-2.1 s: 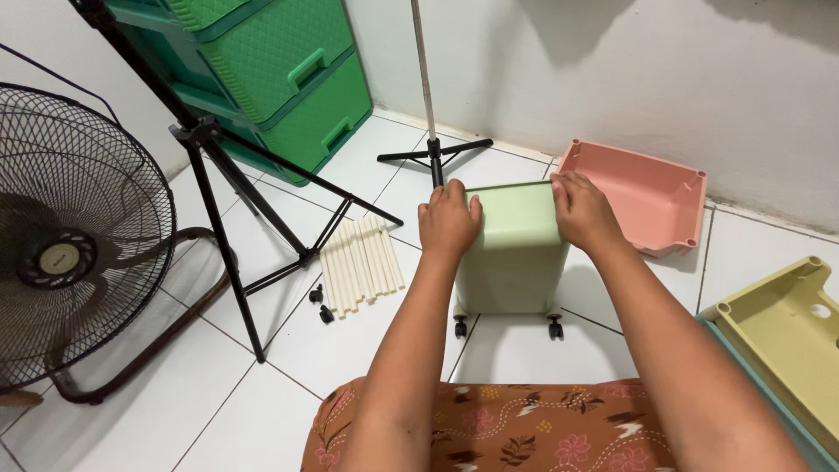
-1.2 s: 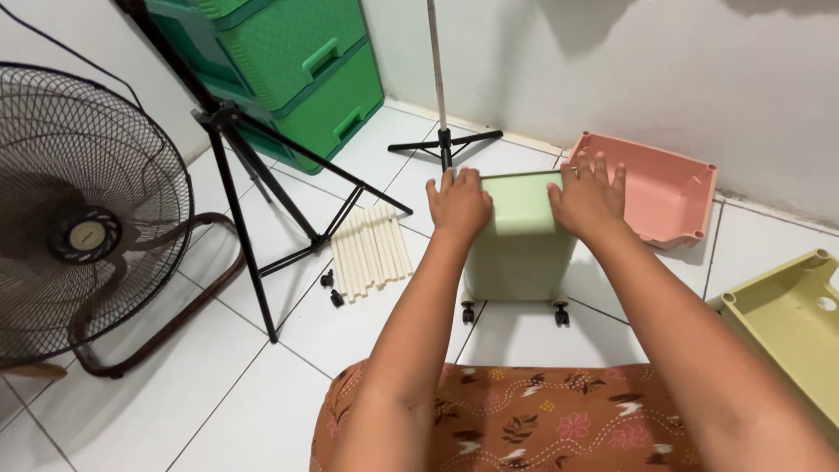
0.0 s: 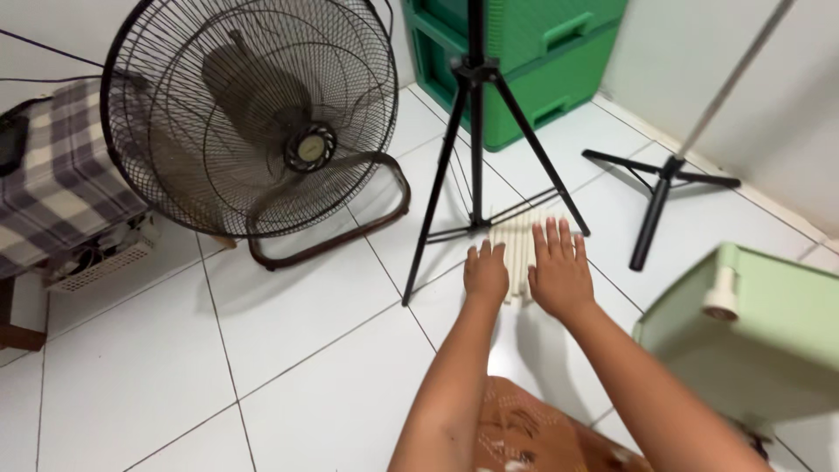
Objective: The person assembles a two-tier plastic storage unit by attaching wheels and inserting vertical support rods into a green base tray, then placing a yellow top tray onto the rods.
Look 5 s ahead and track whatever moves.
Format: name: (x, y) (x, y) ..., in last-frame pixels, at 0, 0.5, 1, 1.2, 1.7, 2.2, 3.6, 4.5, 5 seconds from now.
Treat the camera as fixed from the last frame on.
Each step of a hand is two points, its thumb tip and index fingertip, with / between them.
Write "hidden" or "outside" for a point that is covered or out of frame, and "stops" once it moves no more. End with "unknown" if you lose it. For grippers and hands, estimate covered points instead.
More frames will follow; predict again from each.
light green plastic tray: (747, 334) (747, 334) (747, 334) (747, 334) (747, 334) (747, 334) (765, 327) stops
black caster wheel: (473, 260) (473, 260) (524, 258) (550, 256) (641, 251) (690, 294) (692, 324) (696, 319) (698, 319)
left hand: (497, 264)/(501, 243) (489, 286)/(493, 275) (488, 271)/(488, 262) (510, 259)/(514, 246) (639, 231)/(643, 225) (691, 267)/(693, 262) (700, 296)/(690, 286) (700, 288)/(687, 296) (702, 284)/(691, 292)
right hand: (531, 268)/(539, 224) (525, 280)/(531, 241) (529, 282)/(537, 242) (539, 283)/(547, 240) (654, 253)/(659, 231) (710, 303)/(725, 273) (702, 292)/(724, 271) (709, 294)/(721, 270) (713, 299)/(723, 272)

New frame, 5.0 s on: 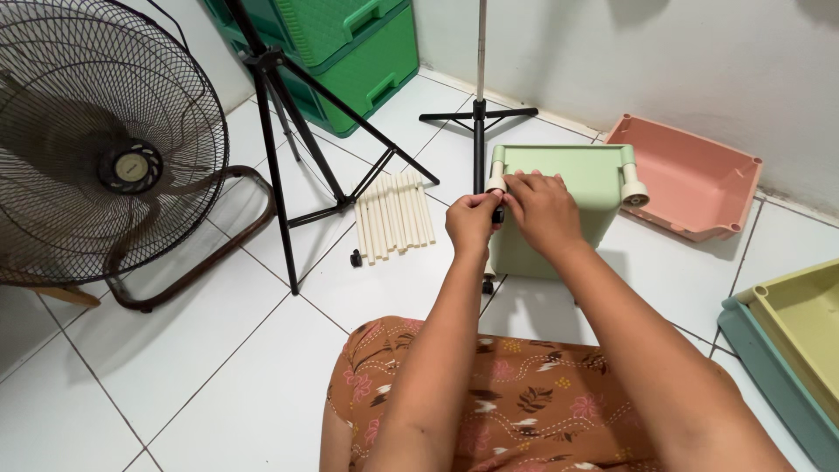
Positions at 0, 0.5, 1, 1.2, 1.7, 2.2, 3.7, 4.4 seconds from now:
left hand: (497, 189)/(496, 199) (487, 198)/(495, 200) (491, 199)/(492, 202) (492, 199)/(484, 195) (493, 202)/(490, 175) (493, 202)/(493, 176) (492, 177)/(493, 176) (493, 164)/(501, 176)
right hand: (508, 198)/(508, 176) (508, 200)/(508, 174) (508, 200)/(507, 177) (507, 201)/(508, 177) (505, 202)/(506, 177) (505, 202)/(502, 176) (505, 195)/(499, 176) (471, 229)/(494, 166)

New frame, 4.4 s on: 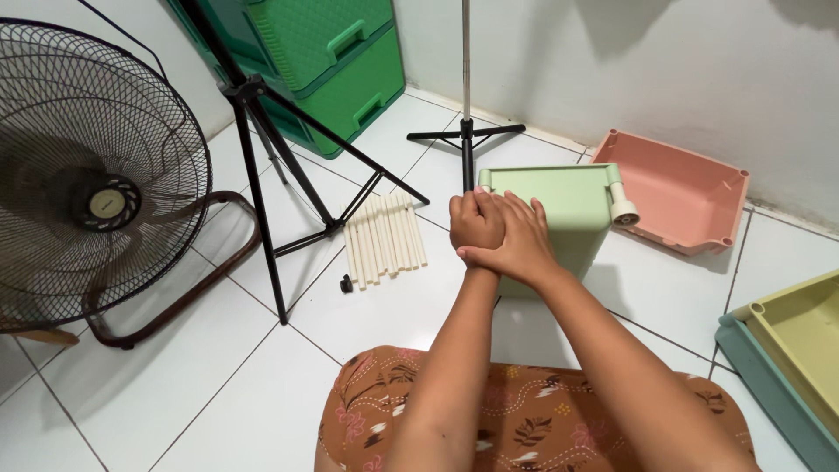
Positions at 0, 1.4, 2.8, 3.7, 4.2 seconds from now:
left hand: (480, 190)/(489, 202) (492, 189)/(484, 204) (492, 195)/(482, 203) stops
right hand: (461, 257)/(482, 191) (491, 260)/(498, 201) (497, 251)/(494, 201) (499, 252)/(493, 201) (492, 259)/(492, 206)

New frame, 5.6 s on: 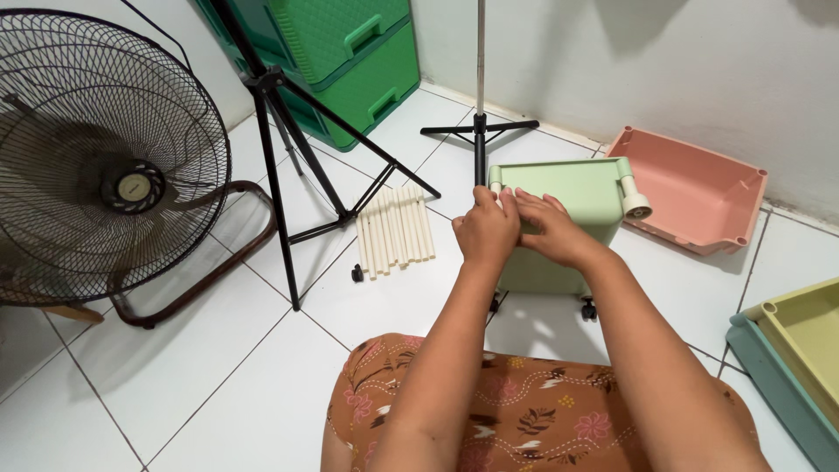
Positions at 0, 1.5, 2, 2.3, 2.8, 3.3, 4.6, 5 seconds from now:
black caster wheel: (358, 273) (358, 273) (358, 273) (358, 273) (358, 273) (358, 273) hidden (417, 219)
left hand: (507, 192)/(492, 198) (503, 188)/(498, 200) (503, 187)/(500, 200) (504, 189)/(501, 203) (485, 188)/(487, 184) (371, 207)/(370, 199) (373, 257)/(368, 242) (411, 203)/(410, 197)
right hand: (510, 241)/(500, 207) (483, 233)/(501, 188) (488, 229)/(501, 188) (489, 232)/(502, 191) (501, 194)/(492, 185) (384, 212)/(383, 180) (395, 255)/(399, 235) (416, 226)/(415, 204)

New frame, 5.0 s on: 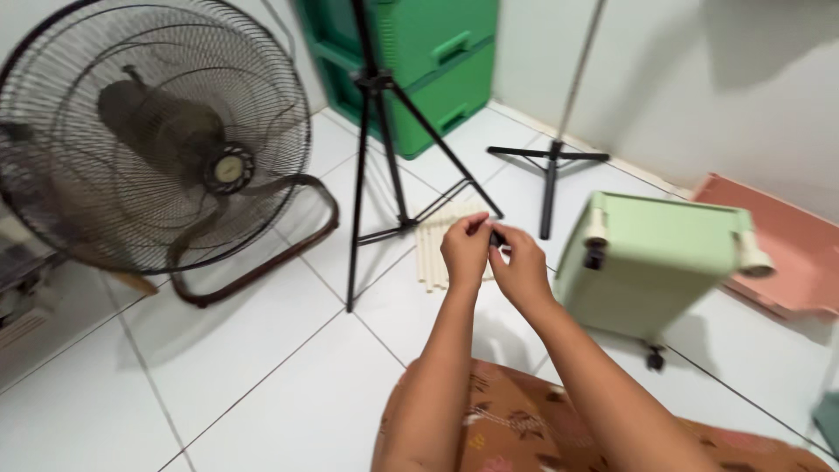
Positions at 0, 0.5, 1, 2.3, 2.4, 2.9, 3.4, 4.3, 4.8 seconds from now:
light green plastic tray: (652, 265) (652, 265) (636, 254) (652, 259) stops
black caster wheel: (497, 239) (757, 259) (796, 288) (785, 279) (788, 280) (781, 277) (786, 270) (762, 283) (761, 278)
left hand: (486, 221)/(485, 214) (688, 224)/(694, 213) (702, 239)/(717, 224) (732, 306)/(749, 239) (741, 313)/(753, 237) (737, 301)/(742, 238) (746, 288)/(745, 237) (739, 315)/(745, 242) (749, 302)/(745, 239)
right hand: (492, 246)/(493, 223) (723, 246)/(733, 234) (757, 274)/(768, 270) (748, 265)/(759, 268) (749, 264)/(760, 268) (740, 265)/(775, 257) (745, 261)/(761, 256) (743, 261)/(759, 257) (738, 263)/(758, 258)

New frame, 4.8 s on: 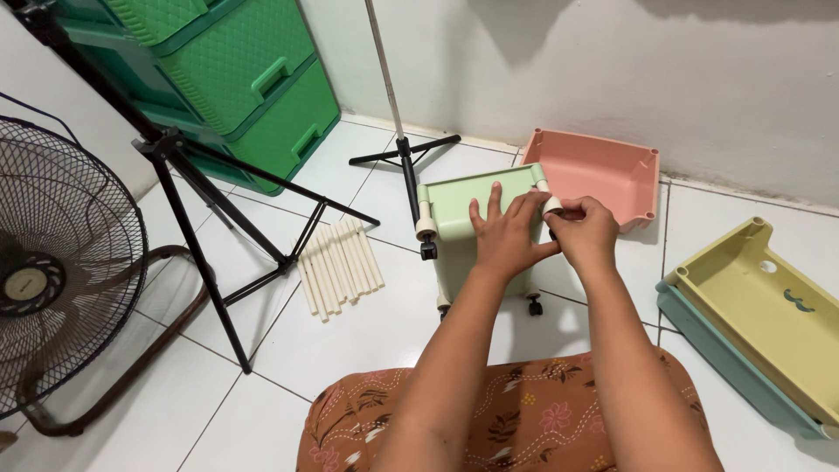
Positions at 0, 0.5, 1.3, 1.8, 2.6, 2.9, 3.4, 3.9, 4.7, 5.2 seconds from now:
left hand: (564, 246)/(544, 195) (563, 244)/(545, 196) (562, 241)/(543, 198) (546, 254)/(540, 195) (537, 229)/(535, 194) (538, 229)/(534, 193) (541, 229)/(538, 195) (541, 230)/(540, 196) (488, 202)/(482, 182) (517, 238)/(477, 200)
right hand: (549, 216)/(563, 206) (550, 217)/(563, 206) (546, 217)/(561, 209) (538, 207)/(550, 195) (537, 201)/(547, 201) (540, 199)/(548, 202) (542, 201)/(552, 203) (541, 204)/(554, 202) (543, 210)/(553, 205) (552, 234)/(561, 230)

